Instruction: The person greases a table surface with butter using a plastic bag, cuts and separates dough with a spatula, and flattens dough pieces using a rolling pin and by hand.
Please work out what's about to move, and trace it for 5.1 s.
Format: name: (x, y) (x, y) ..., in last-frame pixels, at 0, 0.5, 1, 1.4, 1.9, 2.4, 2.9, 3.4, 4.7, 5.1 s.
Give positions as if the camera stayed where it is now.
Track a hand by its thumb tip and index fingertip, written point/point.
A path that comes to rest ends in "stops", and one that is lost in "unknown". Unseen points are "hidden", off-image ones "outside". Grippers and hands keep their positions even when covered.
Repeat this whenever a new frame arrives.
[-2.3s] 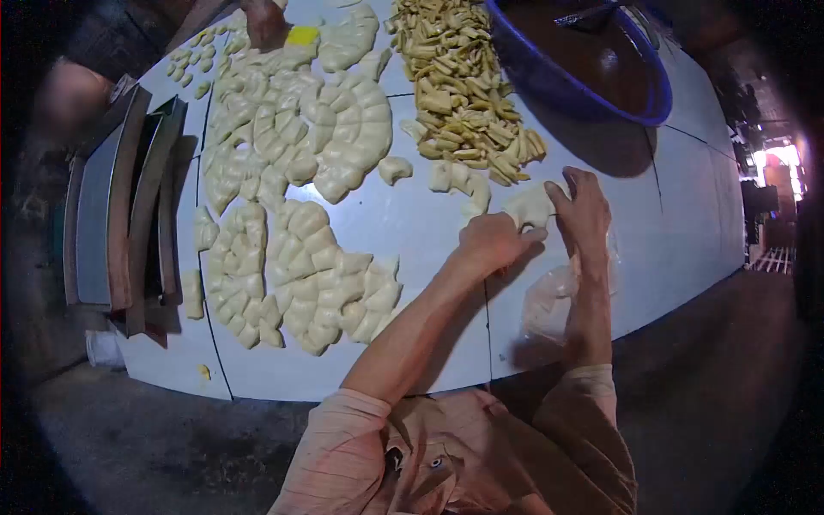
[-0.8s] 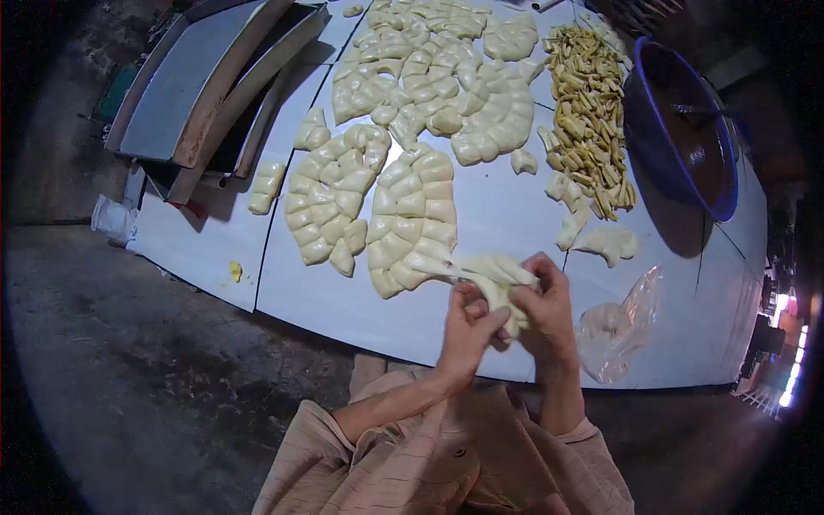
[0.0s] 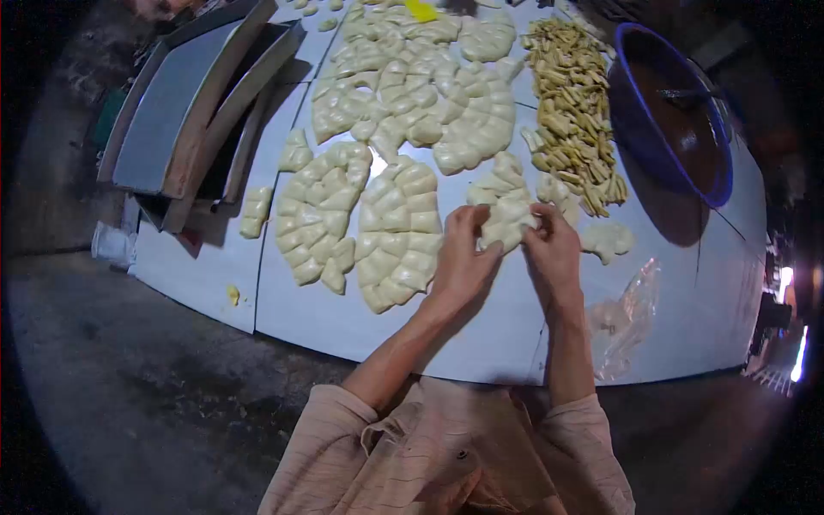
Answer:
cluster of dough pieces: (395, 268) (395, 268) (397, 268) (400, 277) (402, 315) (204, 312) (188, 275) (188, 270) stops
small dough strip: hidden hidden hidden hidden hidden hidden hidden hidden (428, 235) (413, 220)
left hand: (501, 246)/(484, 206) (379, 322)/(350, 289) (383, 284)/(364, 267) (393, 268)/(394, 263) (395, 313)/(384, 308) (192, 317)/(181, 309) (172, 275)/(168, 276) (167, 264)/(168, 258) (381, 228)/(396, 199) (369, 223)/(402, 201)
right hand: (528, 229)/(534, 212) (469, 284)/(483, 262) (423, 273)/(433, 262) (408, 274)/(414, 279) (406, 315)/(419, 308) (213, 287)/(215, 264) (204, 252)/(219, 235) (206, 257)/(209, 243) (445, 239)/(451, 236) (396, 226)/(425, 216)

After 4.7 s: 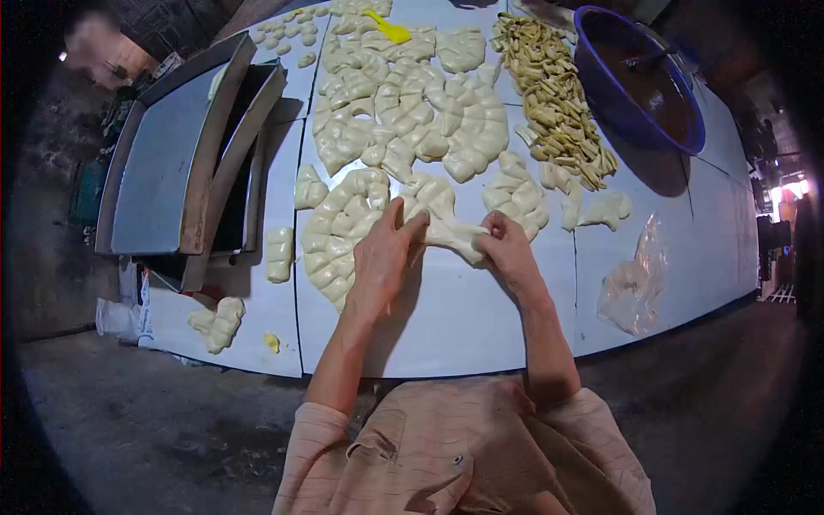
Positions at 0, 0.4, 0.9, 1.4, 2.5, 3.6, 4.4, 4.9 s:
clear plastic bag: (632, 283) (632, 283) (632, 283) (632, 283) (632, 283) (632, 283) (635, 276) (495, 302)
small dough strip: (463, 239) (446, 229) (596, 239) (631, 179) stops
left hand: (416, 243)/(426, 213) (402, 242)/(430, 214) (417, 247)/(427, 199) (411, 250)/(420, 194) (366, 322)/(351, 318) (269, 333)/(255, 317) (262, 345)/(253, 331) (360, 356)/(351, 335)
right hand: (477, 241)/(481, 236) (430, 238)/(452, 224) (596, 240)/(599, 225) (635, 182)/(638, 182) (429, 295)/(434, 274) (310, 327)/(307, 295) (622, 281)/(649, 271) (493, 308)/(509, 281)

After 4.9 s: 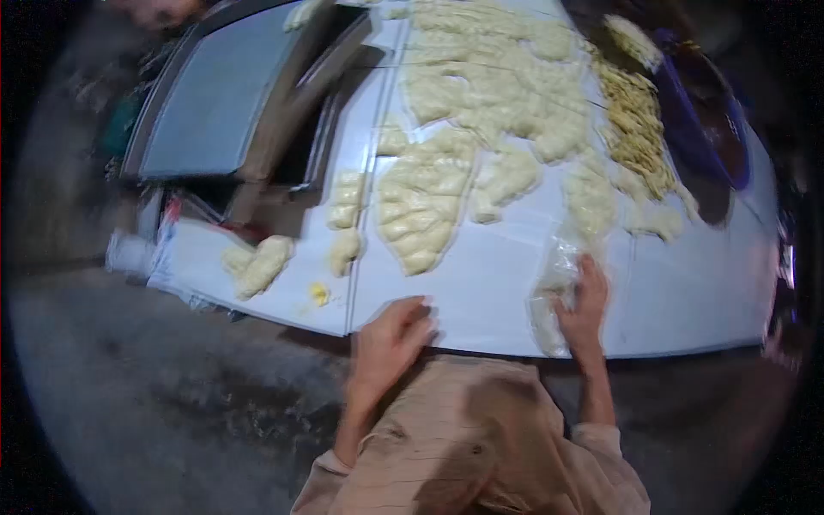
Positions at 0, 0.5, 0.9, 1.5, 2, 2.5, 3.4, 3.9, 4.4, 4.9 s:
clear plastic bag: (559, 290) (331, 308) (209, 365) (214, 356) (209, 317) (224, 295) (245, 330) (235, 328) (235, 340) (227, 332)
red spatula: (222, 228) (222, 228) (208, 223) (217, 269) (630, 330) (638, 291) (538, 331) (595, 250) (512, 292) (539, 232)
left hand: (429, 322)/(420, 298) (345, 322)/(338, 291) (209, 381)/(205, 372) (197, 363)/(198, 356) (183, 319)/(178, 305) (192, 317)/(186, 300) (209, 339)/(206, 326) (214, 347)/(211, 333) (224, 353)/(225, 342) (218, 345)/(211, 335)
right hand: (557, 294)/(576, 271) (360, 311)/(354, 299) (220, 245)/(216, 235) (221, 285)/(215, 258) (628, 324)/(639, 331) (639, 288)/(638, 295) (548, 330)/(558, 333) (593, 249)/(597, 258) (513, 290)/(530, 291) (533, 235)/(545, 241)

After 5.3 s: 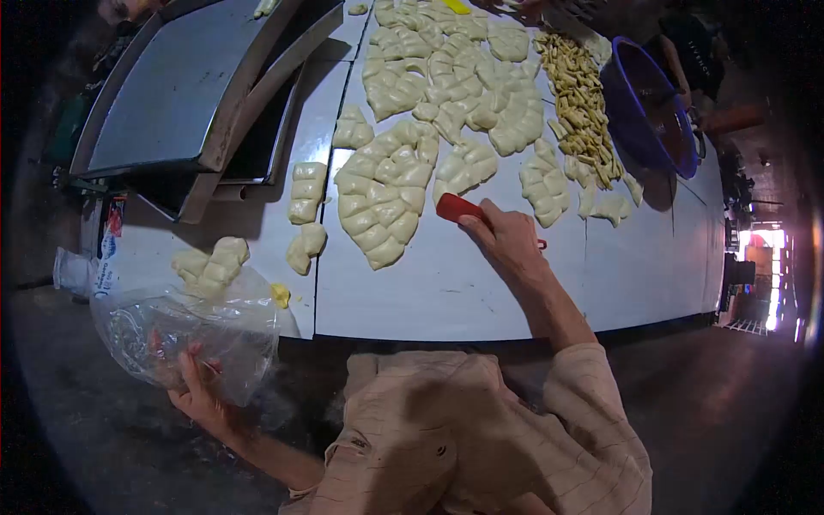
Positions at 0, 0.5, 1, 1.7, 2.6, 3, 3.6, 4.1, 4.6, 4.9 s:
clear plastic bag: (188, 337) (189, 351) (198, 341) (182, 320) (181, 329) (197, 311) (203, 284) (186, 305) (170, 325) (180, 308)
red spatula: (472, 216) (444, 257) (489, 264) (510, 280) (502, 258) (534, 282) (578, 315) (569, 276) (546, 315) (583, 307)
left hand: (181, 357)/(185, 347) (183, 370)/(164, 353) (190, 368)/(182, 352) (178, 349)/(168, 327) (176, 356)/(165, 339) (186, 342)/(178, 326) (173, 325)/(171, 304) (157, 335)/(168, 323) (158, 339)/(160, 331) (155, 340)/(148, 319)
right hand: (466, 220)/(482, 222) (435, 269)/(457, 260) (482, 268)/(497, 269) (508, 284)/(516, 285) (501, 263)/(508, 261) (531, 284)/(537, 289) (580, 314)/(579, 319) (571, 277)/(571, 281) (543, 317)/(545, 326) (580, 302)/(579, 311)

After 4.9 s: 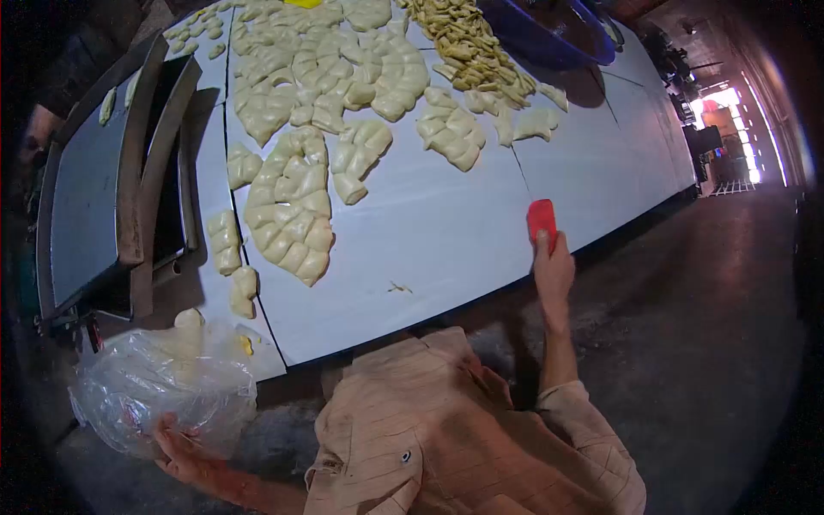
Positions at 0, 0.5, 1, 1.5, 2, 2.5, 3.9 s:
clear plastic bag: (165, 393) (180, 412) (342, 476) (387, 470) (395, 411) (415, 388) (415, 373)
red spatula: (543, 234) (484, 225) (352, 252) (387, 296) (383, 304) (411, 269) (294, 347)
left hand: (155, 429)/(146, 414) (173, 449)/(177, 437) (350, 503)/(322, 508) (390, 489)/(367, 494) (384, 425)/(360, 431) (403, 395)/(380, 396) (396, 377)/(393, 377)
right hand: (537, 231)/(542, 240) (478, 228)/(489, 227) (358, 259)/(357, 240) (389, 302)/(385, 281) (385, 312)/(383, 290) (414, 278)/(425, 262) (303, 345)/(292, 347)

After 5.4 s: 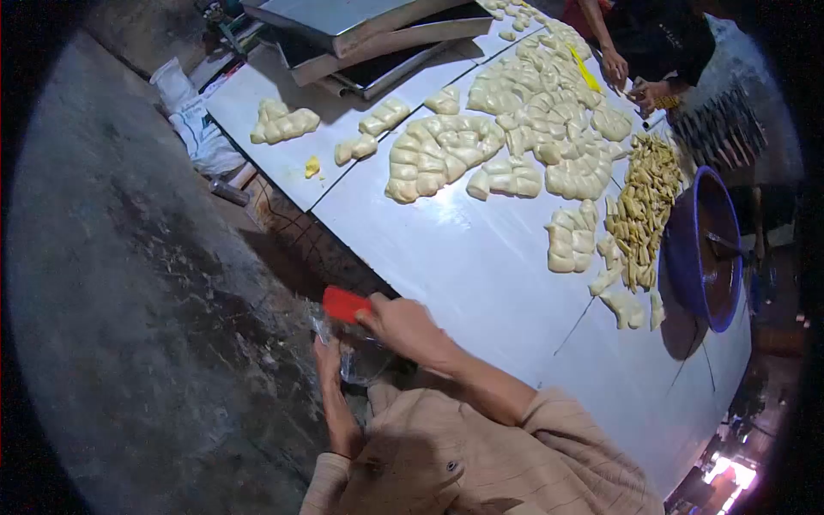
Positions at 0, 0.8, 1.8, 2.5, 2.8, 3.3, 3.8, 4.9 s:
clear plastic bag: (345, 348) (344, 360) (350, 363) (325, 329) (310, 320) (515, 271) (519, 255) (523, 288)
red spatula: (362, 312) (385, 340) (387, 341) (698, 332) (688, 344) (650, 330) (433, 261) (242, 156)
left hand: (335, 323)/(334, 322) (331, 339)/(323, 334) (342, 327)/(336, 321) (343, 308)/(324, 301) (303, 314)/(290, 294) (528, 339)/(537, 289) (446, 258)/(453, 250) (246, 144)/(258, 142)
right hand: (365, 308)/(380, 301) (391, 346)/(407, 344) (389, 342)/(400, 339) (693, 344)/(699, 336) (685, 348)/(684, 347) (646, 342)/(643, 338) (479, 298)/(501, 262) (489, 270)/(540, 267)

